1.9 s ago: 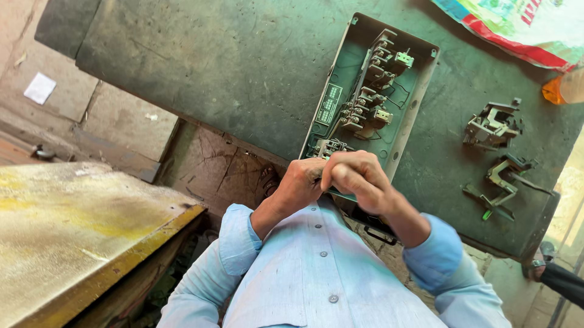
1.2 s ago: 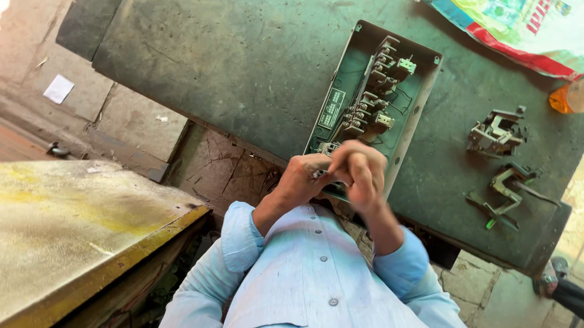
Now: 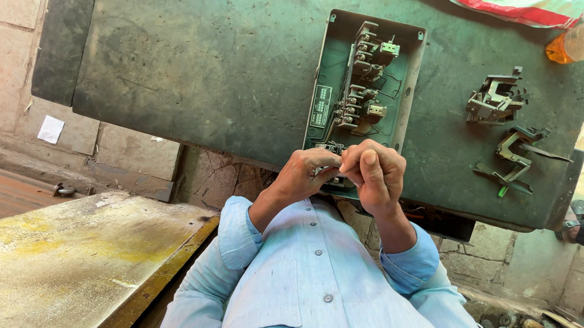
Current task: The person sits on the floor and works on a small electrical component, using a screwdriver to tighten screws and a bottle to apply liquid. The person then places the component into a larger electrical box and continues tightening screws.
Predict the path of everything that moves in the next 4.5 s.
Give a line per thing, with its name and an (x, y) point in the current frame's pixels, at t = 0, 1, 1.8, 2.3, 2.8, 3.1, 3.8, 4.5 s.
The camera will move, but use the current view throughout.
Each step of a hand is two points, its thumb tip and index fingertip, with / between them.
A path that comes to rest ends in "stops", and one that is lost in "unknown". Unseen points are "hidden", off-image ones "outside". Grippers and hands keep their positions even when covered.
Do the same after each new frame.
green-handled screwdriver: (354, 167) (357, 165) (345, 172) (349, 162) (345, 167) (341, 174) (350, 168) (358, 182)
left hand: (339, 172)/(344, 163) (338, 170)/(341, 162) (330, 173)/(336, 166) (335, 173)/(340, 163) (336, 178)/(341, 167) (332, 177)/(340, 169) (339, 177)/(339, 171) (372, 177)/(380, 158)
right hand: (371, 156)/(349, 169) (363, 165)/(342, 155) (353, 169)/(334, 174) (353, 153)/(334, 151) (353, 166)/(338, 165) (347, 175)/(335, 178) (359, 162)/(345, 157) (345, 180)/(335, 178)

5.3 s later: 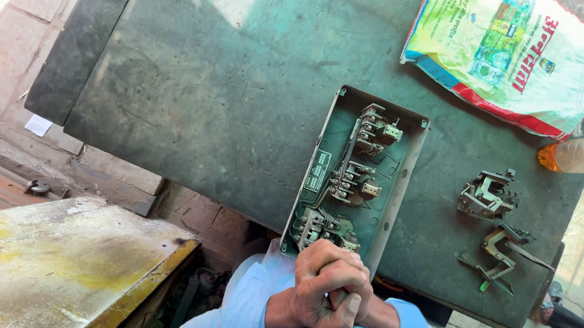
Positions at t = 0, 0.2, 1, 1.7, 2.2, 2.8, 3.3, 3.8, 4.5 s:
green-handled screwdriver: (339, 293) (335, 297) (331, 291) hidden hidden hidden (324, 300) (323, 298) (322, 296)
left hand: (359, 296)/(360, 273) (354, 295)/(353, 272) (323, 285)/(337, 272) (327, 279)/(337, 269) (327, 280)/(336, 263) (330, 282)/(328, 261) (328, 285)/(330, 276) (321, 272)/(324, 268) (325, 266)/(326, 262)
right hand: (340, 288)/(330, 275) (335, 290)/(330, 276) (333, 284)/(319, 274) (337, 288)/(329, 284) (327, 286)/(326, 286) (326, 311)/(316, 315) (327, 298)/(316, 289) (321, 294)/(306, 290) (325, 288)/(319, 282)

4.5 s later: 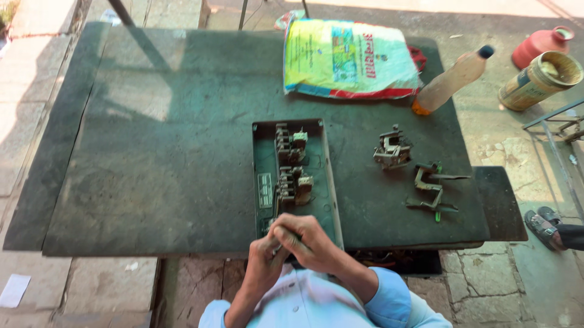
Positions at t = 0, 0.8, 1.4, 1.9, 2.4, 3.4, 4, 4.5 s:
green-handled screwdriver: (279, 244) (288, 231) (284, 235) (285, 234) (283, 233) (279, 230) (279, 232) (285, 229)
left hand: (290, 242)/(290, 240) (287, 237)/(289, 227) (287, 238)/(288, 227) (287, 238)/(289, 228) (289, 237)/(289, 230) (284, 240)/(286, 232) (283, 240)/(285, 229) (279, 245)/(282, 225)
right hand: (277, 234)/(275, 238) (284, 235)/(277, 223) (283, 239)/(274, 227) (283, 237)/(273, 226) (285, 236)/(275, 225) (276, 234)/(266, 221) (282, 236)/(273, 227) (287, 236)/(280, 224)

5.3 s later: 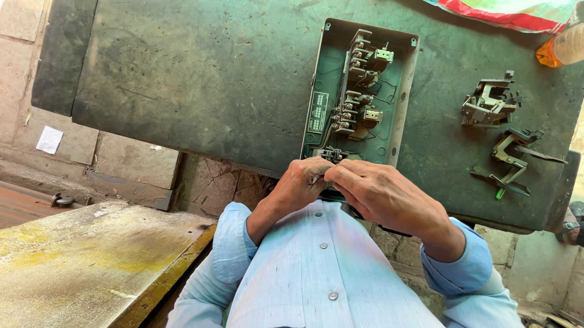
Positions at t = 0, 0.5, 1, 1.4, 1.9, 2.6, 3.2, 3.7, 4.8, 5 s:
green-handled screwdriver: (332, 180) (326, 174) (333, 176) (333, 177) (332, 177) (334, 177) (340, 163) hidden (360, 170) (358, 169)
left hand: (332, 183)/(337, 173) (333, 178)/(333, 170) (337, 179)/(337, 169) (336, 181)/(338, 172) (335, 182)/(337, 172) (334, 181)/(335, 174) (336, 179)/(336, 171) (333, 180)/(335, 172) (339, 175)/(345, 163) (337, 173)/(344, 163)
right hand: (345, 191)/(331, 176) (329, 183)/(325, 170) (339, 182)/(330, 166) (345, 186)/(329, 170) (343, 188)/(330, 172) (343, 167)/(335, 183) (353, 147)/(334, 154) (338, 163)/(327, 175) (394, 163)/(367, 178) (395, 161)/(368, 175)

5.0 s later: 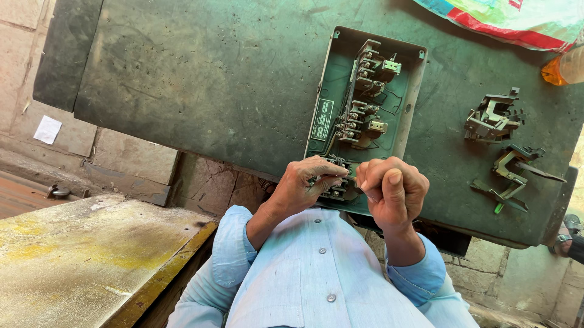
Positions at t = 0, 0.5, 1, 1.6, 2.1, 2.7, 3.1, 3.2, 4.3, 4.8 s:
green-handled screwdriver: (360, 180) (360, 180) (352, 178) (347, 181) (344, 176) hidden hidden hidden hidden hidden
left hand: (337, 180)/(345, 170) (338, 179)/(344, 169) (341, 182)/(345, 174) (342, 183)/(343, 174) (338, 183)/(341, 174) (336, 179)/(345, 169) (339, 185)/(345, 173) (340, 186)/(345, 175) (340, 185)/(344, 178) (346, 198)/(343, 182)
right hand: (397, 176)/(369, 187) (405, 181)/(372, 190) (370, 171)/(348, 180) (356, 176)/(337, 177) (355, 174)/(339, 169) (350, 172)/(338, 170) (343, 185)/(335, 183) (343, 188)/(333, 186) (335, 201)/(336, 199) (342, 213)/(339, 212)

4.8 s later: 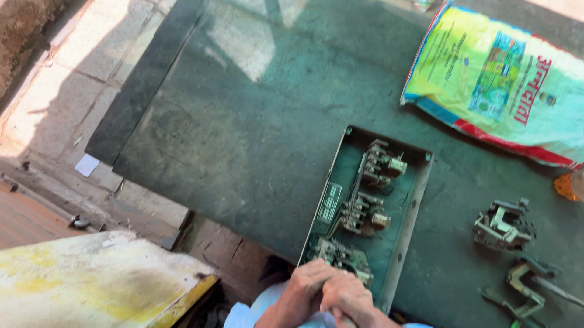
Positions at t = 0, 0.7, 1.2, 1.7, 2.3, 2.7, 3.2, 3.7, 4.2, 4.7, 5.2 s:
left hand: (337, 297)/(335, 280) (326, 282)/(327, 279) (330, 289)/(330, 279) (332, 293)/(337, 280) (329, 288)/(339, 281) (334, 290)/(341, 278) (333, 290)/(339, 276) (333, 288)/(340, 279) (333, 286)/(339, 274) (340, 298)/(339, 275) (334, 294)/(336, 280)
right hand: (332, 313)/(329, 310) (326, 290)/(313, 283) (333, 278)/(321, 272) (336, 289)/(321, 280) (337, 297)/(325, 294) (334, 297)/(327, 299) (330, 300)/(323, 298) (331, 302)/(325, 303) (336, 297)/(336, 300) (339, 317)/(341, 314) (341, 299)/(326, 297)

